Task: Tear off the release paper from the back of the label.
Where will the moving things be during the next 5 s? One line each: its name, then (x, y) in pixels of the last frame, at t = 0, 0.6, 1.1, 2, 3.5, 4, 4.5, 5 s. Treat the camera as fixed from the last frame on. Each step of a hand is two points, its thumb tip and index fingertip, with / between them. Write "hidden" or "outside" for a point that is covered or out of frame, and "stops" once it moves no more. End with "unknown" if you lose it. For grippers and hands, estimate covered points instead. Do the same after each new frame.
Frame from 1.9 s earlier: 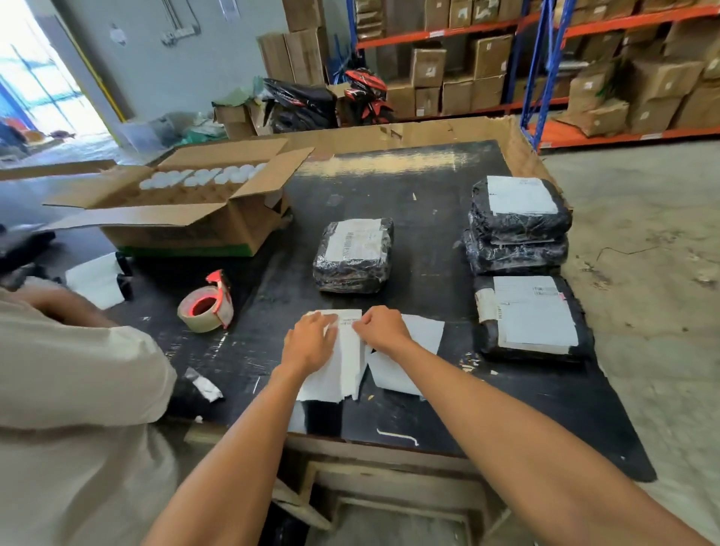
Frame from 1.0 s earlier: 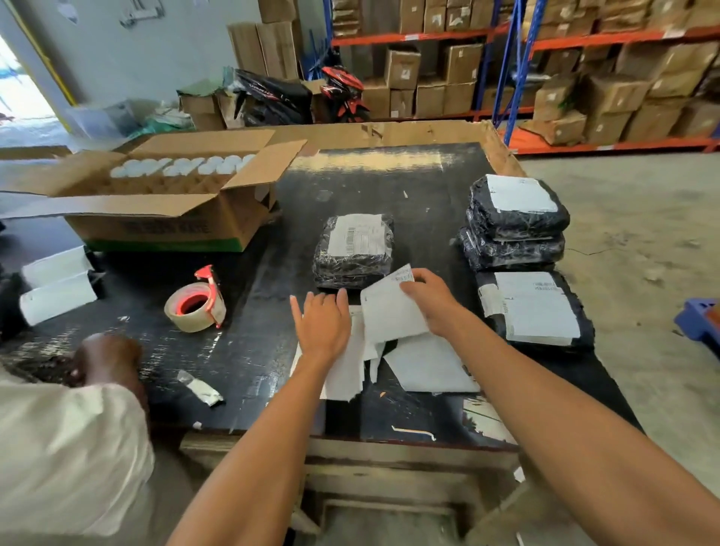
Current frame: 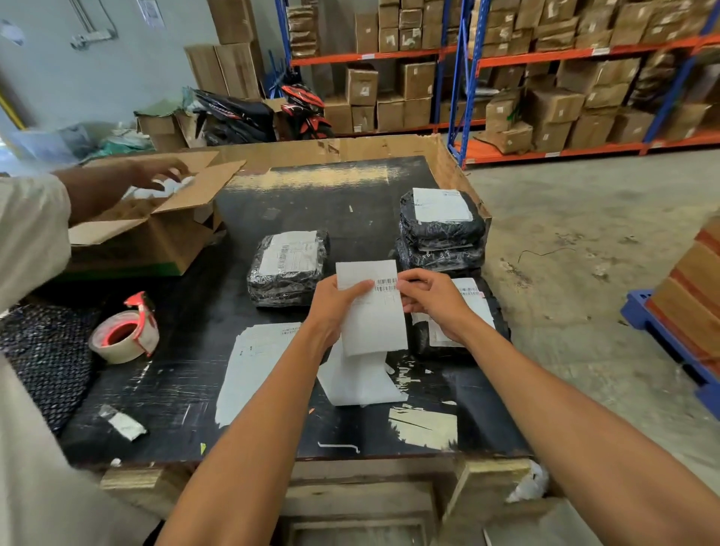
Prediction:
white shipping label: (371, 306) (365, 311) (365, 313) (363, 311) (366, 321) (370, 311) (365, 284) (371, 313)
left hand: (373, 286)/(368, 278) (370, 291)/(363, 282) (371, 292)/(370, 286) (368, 291)/(361, 280) (376, 301)/(374, 290) (374, 293)/(371, 284) (349, 286)/(334, 275) (362, 292)/(359, 269)
right hand: (399, 284)/(393, 282) (396, 288)/(392, 292) (391, 285)/(389, 291) (394, 279)/(390, 284) (390, 285)/(386, 289) (398, 273)/(388, 280) (400, 297)/(405, 283) (379, 295)/(378, 289)

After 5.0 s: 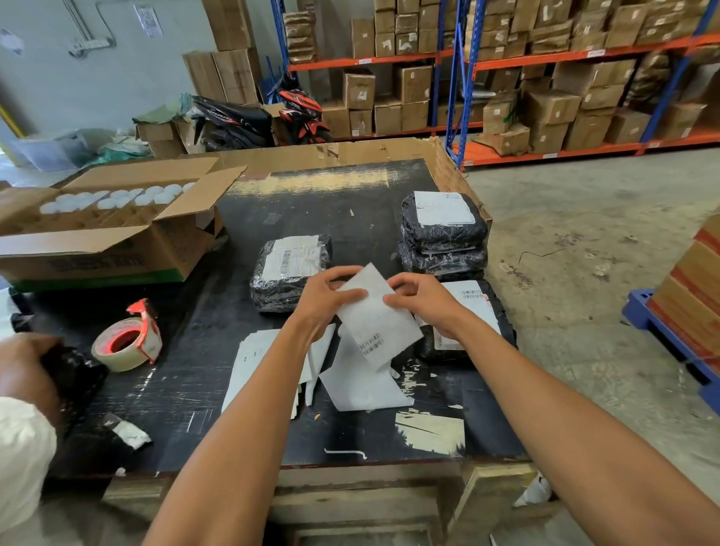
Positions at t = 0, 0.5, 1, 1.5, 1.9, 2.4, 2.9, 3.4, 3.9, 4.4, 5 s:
white shipping label: (375, 316) (364, 308) (366, 308) (365, 308) (376, 311) (393, 303) (401, 290) (393, 285) (356, 260) (305, 255) (381, 280)
white release paper: hidden hidden hidden hidden hidden hidden (411, 300) (401, 296) (403, 266) (386, 315) (349, 356)
left hand: (365, 296)/(362, 272) (363, 288)/(360, 283) (368, 287)/(363, 282) (368, 287)/(364, 282) (378, 290)/(367, 275) (389, 263)/(385, 266) (380, 265)/(384, 265) (378, 263)/(382, 264) (333, 266)/(328, 258) (284, 253)/(287, 249) (363, 273)/(364, 272)
right hand: (382, 299)/(382, 292) (398, 284)/(390, 288) (398, 287)/(394, 293) (398, 287)/(395, 292) (397, 282)/(395, 287) (388, 270)/(386, 280) (396, 274)/(393, 283) (400, 257)/(398, 266) (423, 274)/(418, 265) (422, 306)/(409, 301) (428, 251)/(388, 284)

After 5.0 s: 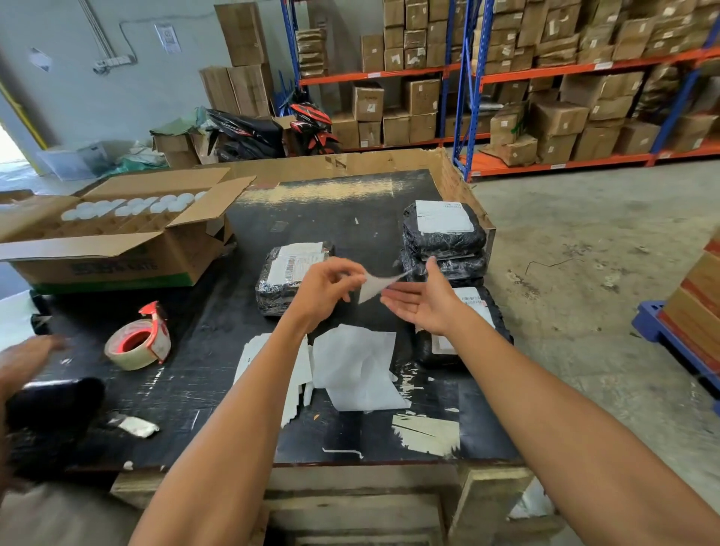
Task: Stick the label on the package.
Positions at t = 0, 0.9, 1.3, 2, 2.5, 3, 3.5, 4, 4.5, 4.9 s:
white shipping label: (380, 285) (372, 281) (320, 260) (296, 247) (297, 261) (297, 264) (305, 269) (299, 265) (297, 265) (331, 252)
black plastic-wrapped package: (292, 270) (292, 270) (292, 270) (292, 270) (292, 270) (292, 270) (292, 270) (293, 268) (296, 268) (328, 258)
left hand: (363, 278)/(364, 277) (348, 288)/(347, 283) (294, 256)/(294, 256) (269, 249)/(274, 249) (268, 257)/(273, 260) (269, 259)/(270, 263) (293, 245)/(295, 240) (278, 251)/(272, 243) (265, 263)/(264, 251) (288, 286)/(289, 274)
right hand: (427, 258)/(388, 290) (394, 281)/(382, 273) (340, 259)/(341, 257) (317, 243)/(314, 249) (320, 256)/(317, 261) (315, 252)/(324, 245) (312, 245)/(313, 239) (296, 259)/(325, 239) (305, 250)/(336, 261) (341, 237)/(370, 250)

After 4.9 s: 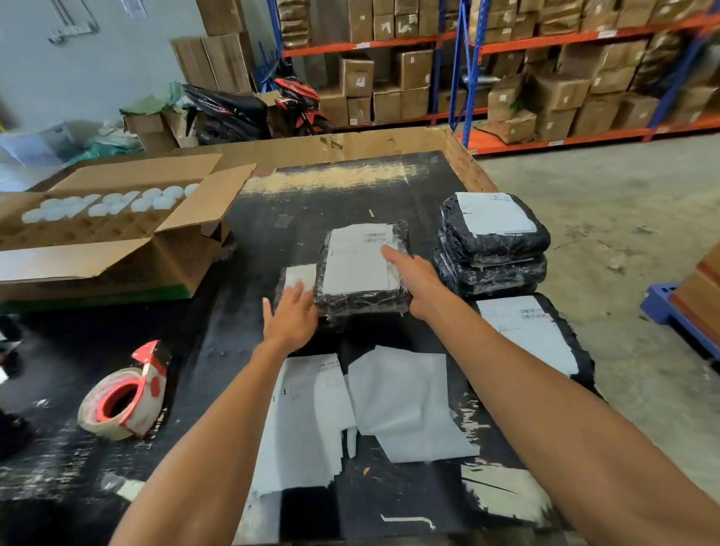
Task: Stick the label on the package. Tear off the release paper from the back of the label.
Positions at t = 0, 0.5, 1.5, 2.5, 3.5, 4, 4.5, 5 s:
white shipping label: (360, 258) (454, 307) (551, 316) (544, 314) stops
black plastic-wrapped package: (362, 268) (469, 322) (545, 332) stops
white shipping label: (300, 419) (300, 419) (300, 419) (340, 379) (411, 314) (416, 332) (408, 341) (388, 290)
left hand: (311, 300)/(309, 284) (350, 323)/(338, 288) (351, 338)/(343, 309) (309, 368)/(304, 358) (412, 297)/(407, 292) (427, 307)/(422, 297) (421, 299)/(422, 300) (381, 265)/(368, 257)
right hand: (379, 242)/(407, 254) (494, 292)/(485, 297) (494, 298)/(487, 289) (350, 368)/(364, 374) (442, 285)/(440, 280) (445, 275)/(437, 269) (438, 293)/(434, 297) (425, 308)/(418, 301)

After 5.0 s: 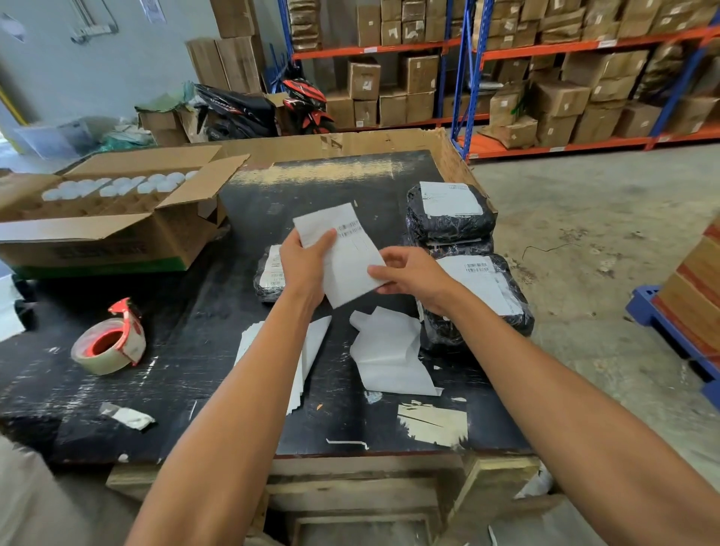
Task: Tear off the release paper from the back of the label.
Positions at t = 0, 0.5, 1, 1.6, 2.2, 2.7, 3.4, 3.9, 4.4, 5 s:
white shipping label: (341, 254) (380, 286) (362, 268) (352, 276) (351, 276) (350, 275) (373, 272) (388, 274) (381, 254) (332, 241)
white release paper: hidden hidden hidden hidden hidden hidden hidden (392, 285) (390, 270) (403, 229)
left hand: (336, 234)/(326, 227) (369, 271)/(348, 233) (360, 253)/(358, 245) (357, 252)/(349, 247) (359, 252)/(353, 249) (359, 250)/(350, 247) (375, 255)/(351, 233) (372, 234)/(371, 237) (363, 235)/(366, 233) (299, 256)/(295, 252)
right hand: (370, 269)/(367, 265) (380, 263)/(381, 230) (379, 254)/(384, 245) (386, 246)/(380, 249) (385, 246)/(380, 254) (384, 244)/(380, 251) (383, 244)/(378, 250) (376, 241)/(374, 253) (378, 218)/(375, 229) (444, 234)/(434, 218)

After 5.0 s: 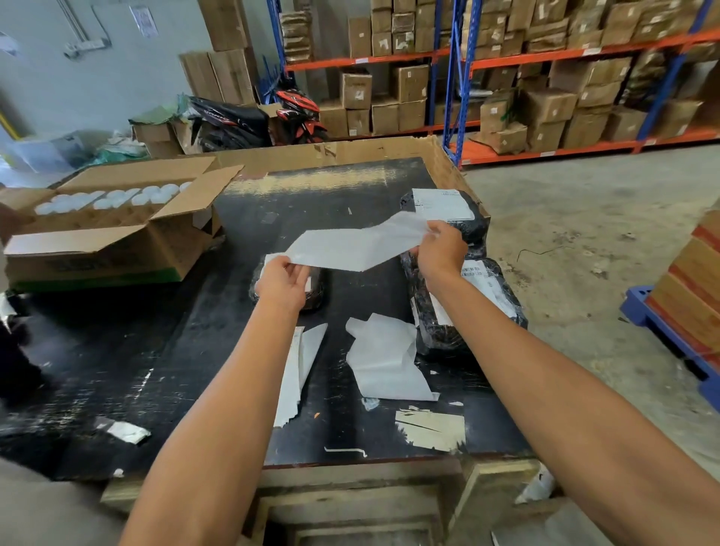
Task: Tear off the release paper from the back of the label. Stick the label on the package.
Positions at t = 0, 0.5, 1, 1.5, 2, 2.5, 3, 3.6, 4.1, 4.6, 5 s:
white shipping label: (326, 249) (301, 253) (375, 263) (383, 251) (357, 267) (309, 265) (286, 266) (288, 270) (293, 276) (289, 275) (301, 270)
white release paper: (396, 235) (361, 338) (342, 348) stops
black plastic-wrapped package: (295, 283) (295, 283) (295, 283) (295, 283) (295, 283) (295, 283) (295, 283) (295, 283) (295, 283) (233, 209) (238, 208)
left hand: (294, 264)/(290, 260) (280, 248)/(282, 247) (351, 282)/(353, 277) (338, 283)/(340, 267) (334, 269)/(338, 272) (283, 261)/(284, 263) (256, 264)/(261, 267) (264, 267)/(258, 270) (283, 256)/(284, 251) (262, 264)/(260, 254) (269, 266)/(268, 260)
right hand: (437, 240)/(426, 224) (379, 303)/(374, 309) (410, 224)/(379, 258) (399, 252)/(397, 245) (379, 261)/(374, 260) (335, 260)/(347, 250) (307, 258)/(318, 252) (313, 260)/(314, 256) (307, 255)/(309, 249) (294, 270)/(331, 259) (311, 252)/(324, 264)

